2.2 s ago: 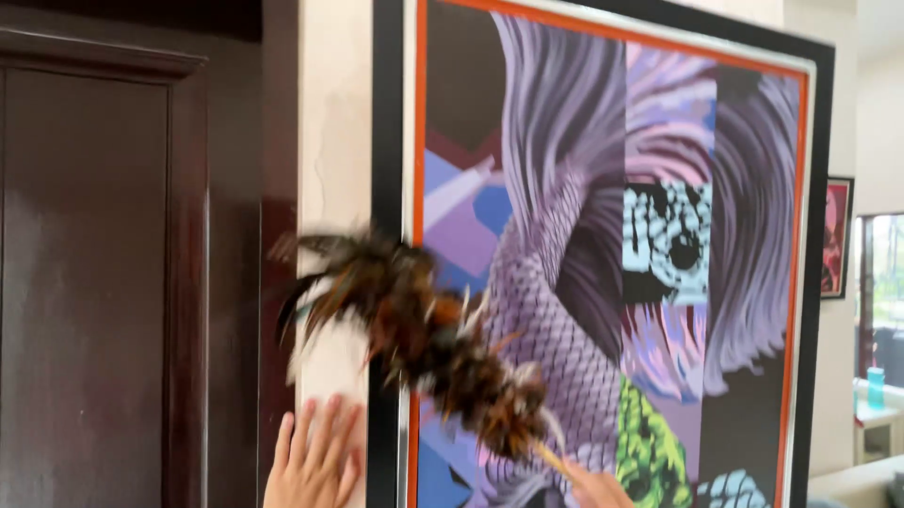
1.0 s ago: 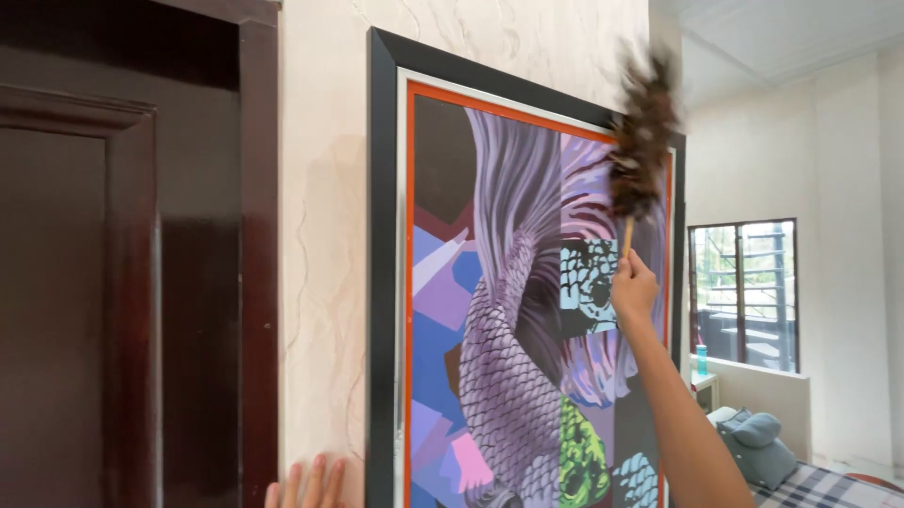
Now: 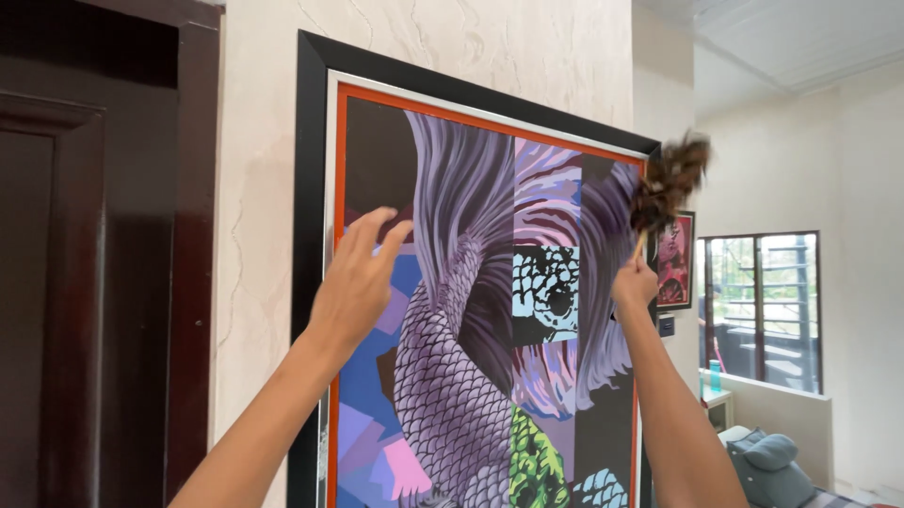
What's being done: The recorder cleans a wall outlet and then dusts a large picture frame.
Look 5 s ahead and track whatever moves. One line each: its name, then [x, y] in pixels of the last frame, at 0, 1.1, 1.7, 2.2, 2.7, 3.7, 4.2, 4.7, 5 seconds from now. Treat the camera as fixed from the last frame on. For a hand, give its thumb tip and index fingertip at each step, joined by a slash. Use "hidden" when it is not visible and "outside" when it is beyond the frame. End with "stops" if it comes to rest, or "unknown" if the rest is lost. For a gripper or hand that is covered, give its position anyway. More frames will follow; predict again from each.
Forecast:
brown feather duster: [664, 193] [364, 103] [337, 99] [457, 112] [666, 193] [669, 238] [653, 382] [642, 406] [639, 434]
left hand: [375, 267]/[404, 224] [271, 105]/[262, 63] [255, 148]/[258, 102] [319, 202]/[332, 185] [373, 228]/[384, 214] [403, 293]/[406, 279] [421, 338]/[429, 322] [433, 337]/[436, 323] [431, 335]/[433, 319]
right hand: [629, 260]/[630, 255] [453, 252]/[450, 228] [440, 236]/[432, 209] [514, 237]/[513, 216] [633, 275]/[637, 267] [624, 316]/[628, 308] [604, 395]/[596, 395] [588, 436]/[581, 430] [578, 448]/[574, 439]

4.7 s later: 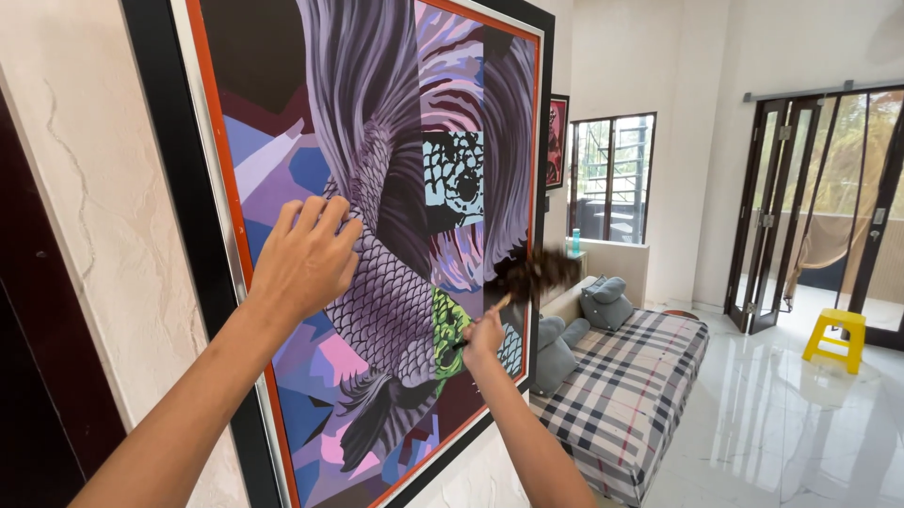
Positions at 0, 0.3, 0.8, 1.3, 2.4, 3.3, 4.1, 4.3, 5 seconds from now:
brown feather duster: [534, 278] [531, 301] [300, 129] [472, 61] [523, 78] outside [298, 95] [356, 96] [533, 157]
left hand: [346, 246]/[348, 231] [344, 244]/[344, 227] [325, 234]/[323, 220] [303, 220]/[301, 209] [285, 253]/[284, 237] [167, 304]/[160, 285] [231, 320]/[234, 298] [248, 318]/[251, 300] [252, 297]/[253, 278]
right hand: [491, 310]/[485, 306] [484, 321]/[479, 314] [438, 251]/[432, 232] [477, 200]/[477, 180] [496, 178]/[497, 168] [338, 135]/[331, 111] [388, 249]/[384, 231] [389, 252]/[386, 233] [483, 233]/[478, 225]

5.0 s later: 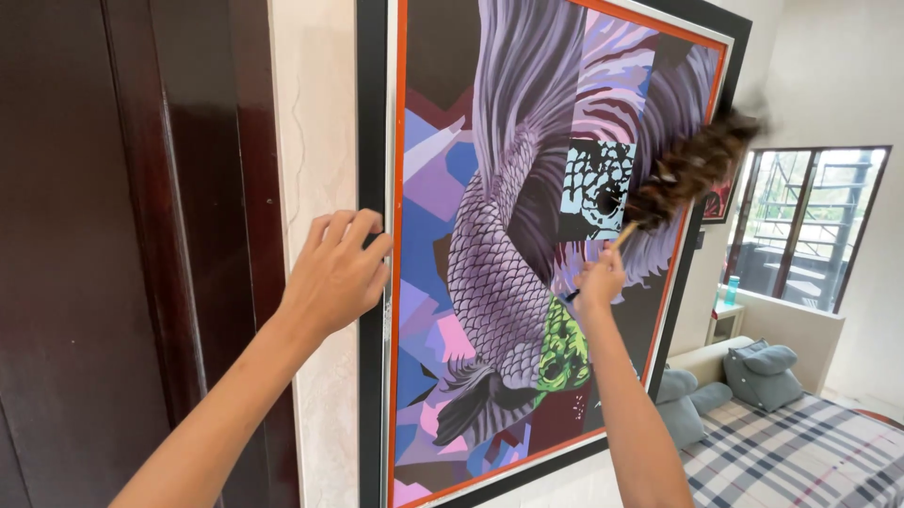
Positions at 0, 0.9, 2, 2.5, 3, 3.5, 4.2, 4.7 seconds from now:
brown feather duster: [684, 175] [431, 259] [681, 85] [590, 87] [516, 157] [597, 251] [545, 289] [567, 272]
left hand: [379, 261]/[382, 245] [427, 332]/[434, 320] [450, 342]/[457, 334] [448, 344]/[455, 337] [416, 362]/[424, 355] [408, 382]/[416, 376] [450, 376]/[457, 372] [453, 383]/[462, 379]
right hand: [608, 250]/[603, 241] [539, 353]/[533, 333] [654, 177]/[647, 163] [569, 180]/[552, 176] [524, 300]/[514, 290] [543, 371]/[536, 360] [555, 408]/[548, 404] [570, 390]/[560, 387]

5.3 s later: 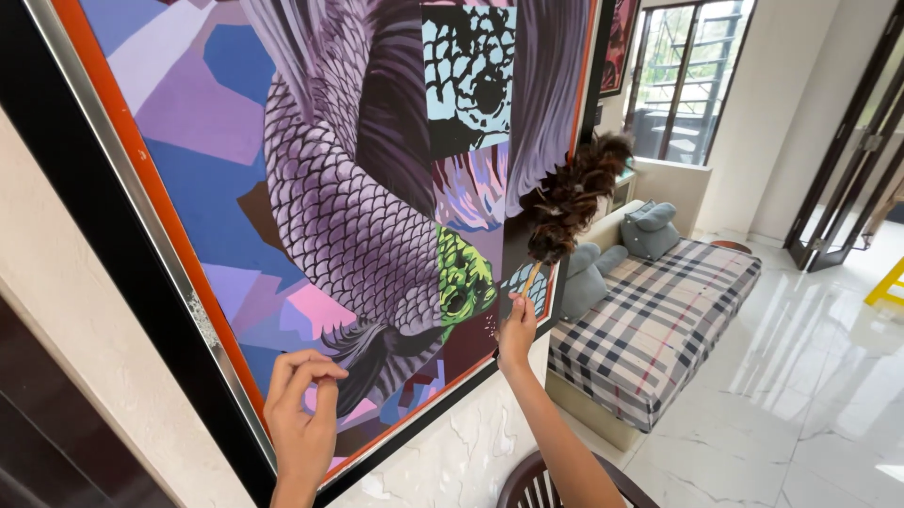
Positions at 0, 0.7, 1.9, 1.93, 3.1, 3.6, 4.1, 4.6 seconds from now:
brown feather duster: [569, 205] [598, 158] [563, 74] [576, 90] [544, 218] [531, 248] [546, 255] [585, 228]
left hand: [330, 378]/[338, 374] [314, 380]/[323, 378] [315, 385]/[324, 385] [313, 385]/[322, 385] [331, 389]/[339, 387] [333, 395]/[341, 393] [345, 397]/[353, 396] [363, 391]/[371, 391]
right hand: [520, 297]/[506, 297] [543, 237]/[531, 229] [511, 216]/[494, 213] [513, 218]/[497, 215] [503, 329]/[491, 327] [503, 360]/[498, 359] [518, 363]/[511, 369] [530, 323]/[522, 326]

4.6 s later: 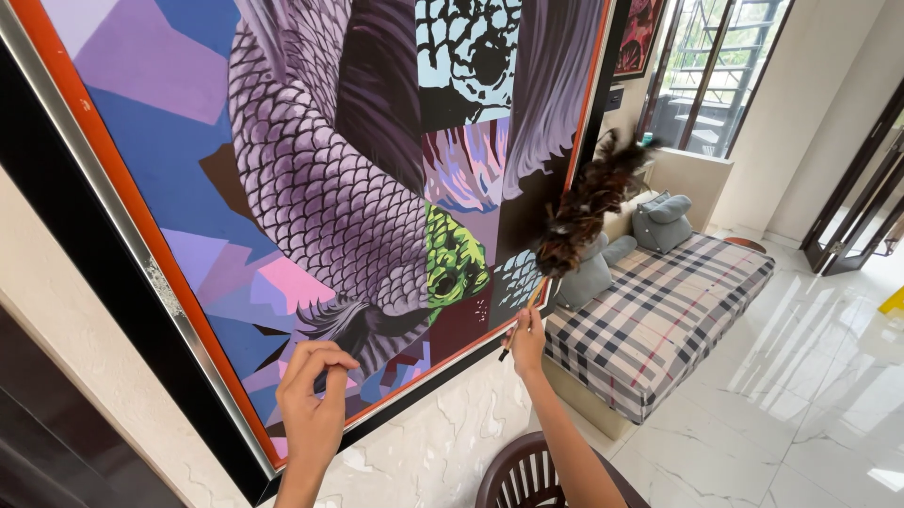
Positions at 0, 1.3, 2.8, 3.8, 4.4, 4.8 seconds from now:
brown feather duster: [588, 214] [574, 256] outside [217, 389] [348, 123] [356, 146]
left hand: [341, 365]/[349, 366] [312, 387]/[320, 386] [327, 368]/[334, 371] [277, 386]/[286, 392] [295, 414]/[306, 415] [338, 402]/[348, 408]
right hand: [524, 308]/[515, 310] [512, 309]/[498, 305] [580, 103]/[561, 100] [416, 279]/[395, 271] [450, 263]/[443, 251] [432, 287]/[428, 272]

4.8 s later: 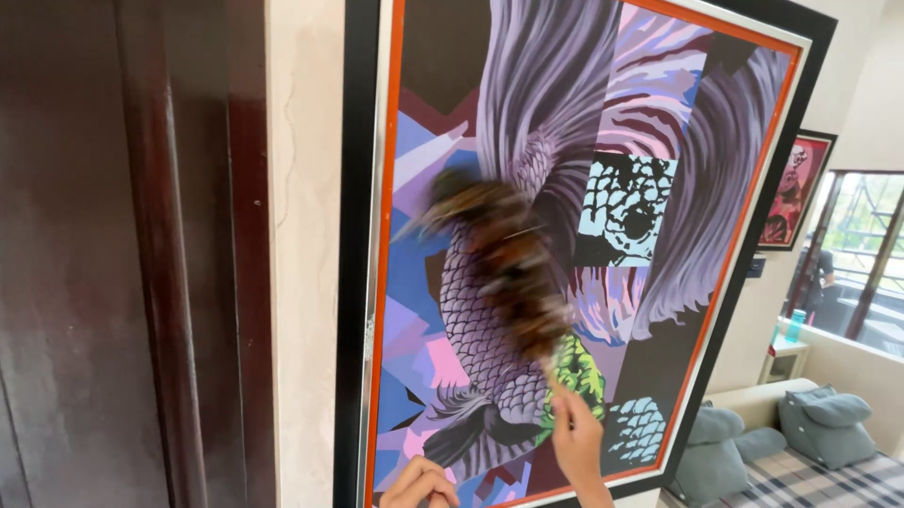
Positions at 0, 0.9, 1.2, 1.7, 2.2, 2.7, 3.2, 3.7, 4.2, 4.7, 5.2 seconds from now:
brown feather duster: [508, 268] [542, 353] [658, 332] [677, 200] [548, 112] [561, 266] [591, 396] [616, 468] outside [663, 454] [668, 490]
left hand: [437, 489]/[446, 497] [442, 497]/[453, 500] [438, 496]/[447, 502] [420, 496]/[432, 501] [384, 497]/[395, 505] outside outside outside outside stops
right hand: [548, 402]/[545, 387] [567, 476]/[558, 473] [587, 445]/[571, 440] [589, 333]/[573, 334] [529, 283]/[517, 285] [509, 426]/[507, 413] [503, 501]/[497, 492] outside outside outside outside

